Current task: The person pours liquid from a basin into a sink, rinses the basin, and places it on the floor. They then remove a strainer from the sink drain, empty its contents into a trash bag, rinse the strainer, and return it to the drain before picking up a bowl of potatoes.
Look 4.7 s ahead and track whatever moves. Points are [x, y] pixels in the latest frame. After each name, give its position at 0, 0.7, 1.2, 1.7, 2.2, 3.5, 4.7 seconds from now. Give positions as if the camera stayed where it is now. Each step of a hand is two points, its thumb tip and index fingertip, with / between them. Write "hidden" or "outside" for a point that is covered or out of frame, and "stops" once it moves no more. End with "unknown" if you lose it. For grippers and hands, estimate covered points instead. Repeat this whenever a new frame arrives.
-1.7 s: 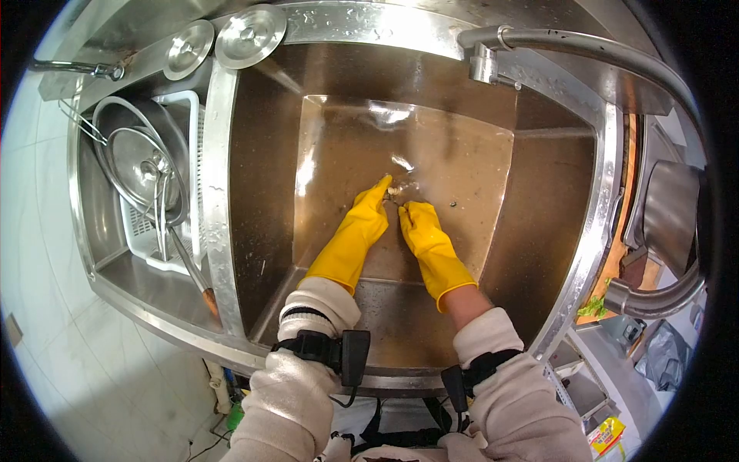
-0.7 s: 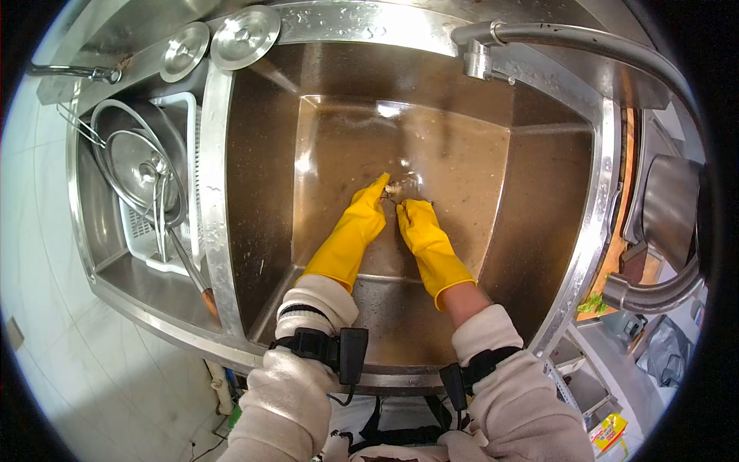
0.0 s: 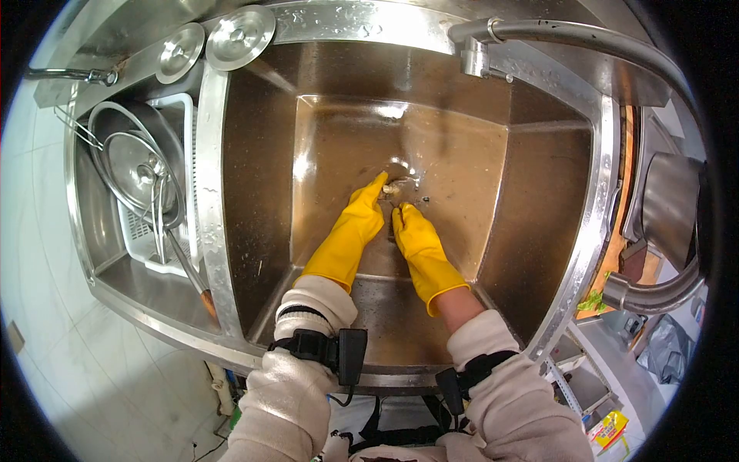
left hand: [373, 202]/[386, 176] [372, 199]/[386, 175] [372, 201]/[386, 175] [372, 202]/[386, 175] [373, 202]/[386, 174] [367, 190]/[372, 162] [369, 195]/[365, 195]

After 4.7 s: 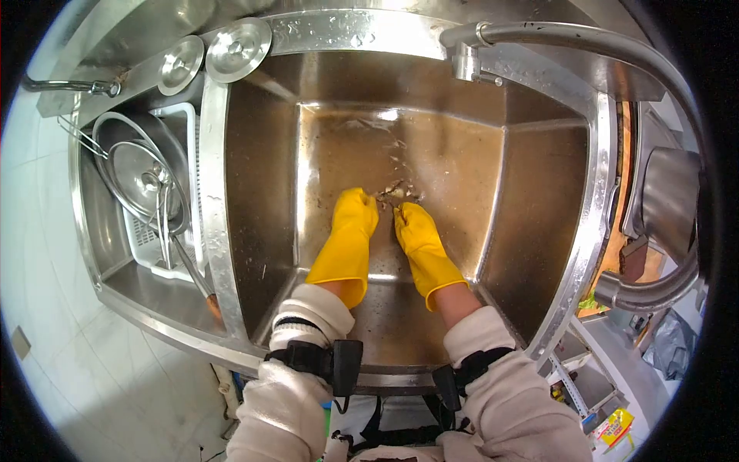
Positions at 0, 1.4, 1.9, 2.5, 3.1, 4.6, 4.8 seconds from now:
left hand: [370, 199]/[365, 198] [396, 204]/[394, 207] [395, 197]/[394, 202] stops
right hand: [397, 209]/[401, 214] [475, 71]/[479, 89] [486, 63]/[499, 88] [473, 55]/[493, 84] [480, 61]/[497, 83] [412, 196]/[396, 179] [423, 207]/[408, 193]

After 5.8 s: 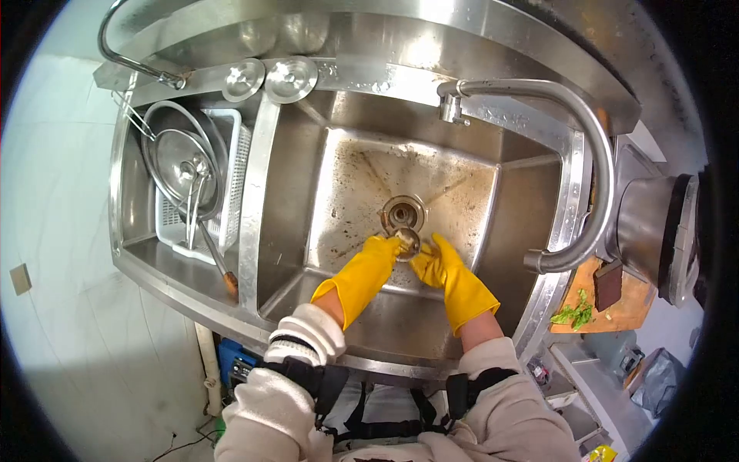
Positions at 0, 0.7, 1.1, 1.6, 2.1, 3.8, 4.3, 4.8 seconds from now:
round metal sink strainer: [405, 243] [377, 276] [374, 300] [314, 403] [311, 399] [284, 421] [350, 382] [483, 253]
left hand: [398, 235]/[397, 240] [362, 268]/[364, 275] [226, 401]/[239, 397] [329, 446]/[335, 444] [340, 420]/[342, 415] [308, 426]/[309, 421] [252, 407]/[257, 397] [423, 168]/[402, 158]
right hand: [437, 233]/[420, 241] [382, 265]/[353, 275] [380, 297]/[357, 289] [313, 394]/[296, 390] [308, 402]/[307, 394] [274, 415]/[278, 421] [325, 392]/[319, 345] [460, 259]/[465, 245]

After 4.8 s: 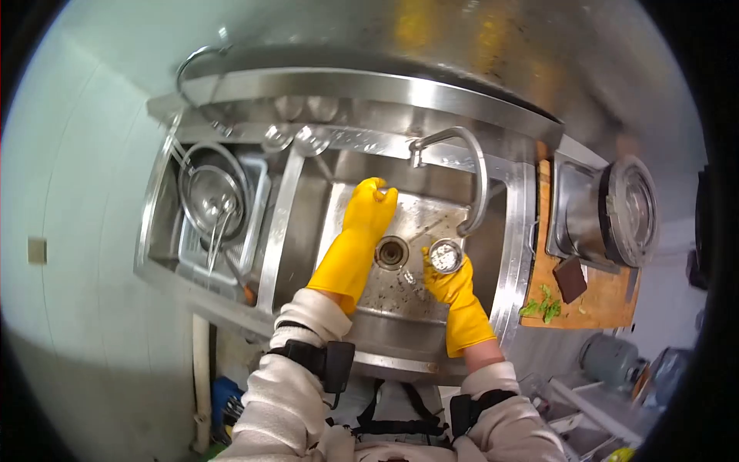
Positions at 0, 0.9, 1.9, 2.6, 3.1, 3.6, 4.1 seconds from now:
round metal sink strainer: [446, 255] [408, 265] [411, 261] [414, 264] [413, 273] [430, 256] [421, 249]
metal faucet lever handle: [423, 164] [421, 157] [400, 160] stops
left hand: [395, 193]/[383, 189] [427, 161]/[414, 165] [392, 229]/[388, 221] [410, 246]/[420, 253] [404, 246]/[411, 250] [414, 239]/[424, 241] [407, 225]/[420, 229]
right hand: [428, 260]/[432, 251] [425, 252]/[411, 252] [425, 252]/[410, 247] [432, 256]/[425, 246] [432, 256]/[425, 258] [447, 247]/[441, 243] [449, 236]/[429, 235]

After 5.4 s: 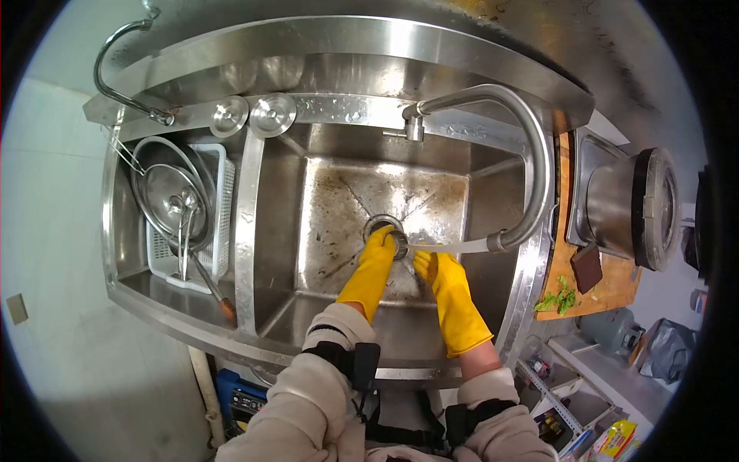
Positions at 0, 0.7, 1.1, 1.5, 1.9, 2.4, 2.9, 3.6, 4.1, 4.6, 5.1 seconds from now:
round metal sink strainer: [394, 244] [382, 233] stops
metal faucet lever handle: [394, 134] [394, 134] [394, 134] [394, 134] [394, 134] [394, 134] [394, 134] [394, 134] [399, 123] [420, 118] [424, 130]
left hand: [392, 235]/[392, 226] [330, 228]/[333, 224] [328, 238]/[325, 243] [395, 231]/[411, 239] [404, 225]/[413, 225] [393, 228]/[404, 228] [395, 238]/[405, 253] [399, 122]/[379, 114] [408, 132]/[387, 129] [433, 123]/[411, 115] [404, 172]/[395, 190]
right hand: [441, 244]/[426, 244] [433, 225]/[410, 221] [447, 232]/[424, 230] [438, 240]/[428, 242] [434, 225]/[425, 220] [412, 245]/[407, 247] [449, 249]/[435, 260] [492, 316]/[469, 303] [515, 317]/[480, 299] [438, 310]/[443, 293] [516, 329]/[487, 321]

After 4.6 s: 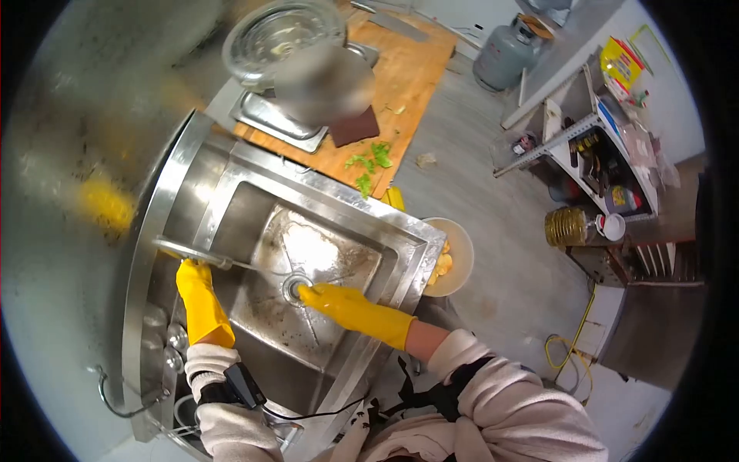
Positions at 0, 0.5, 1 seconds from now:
left hand: [198, 254]/[194, 262] [207, 295]/[216, 304] [474, 178]/[488, 192]
right hand: [310, 302]/[307, 290] [339, 249]/[320, 275] [524, 127]/[510, 130]

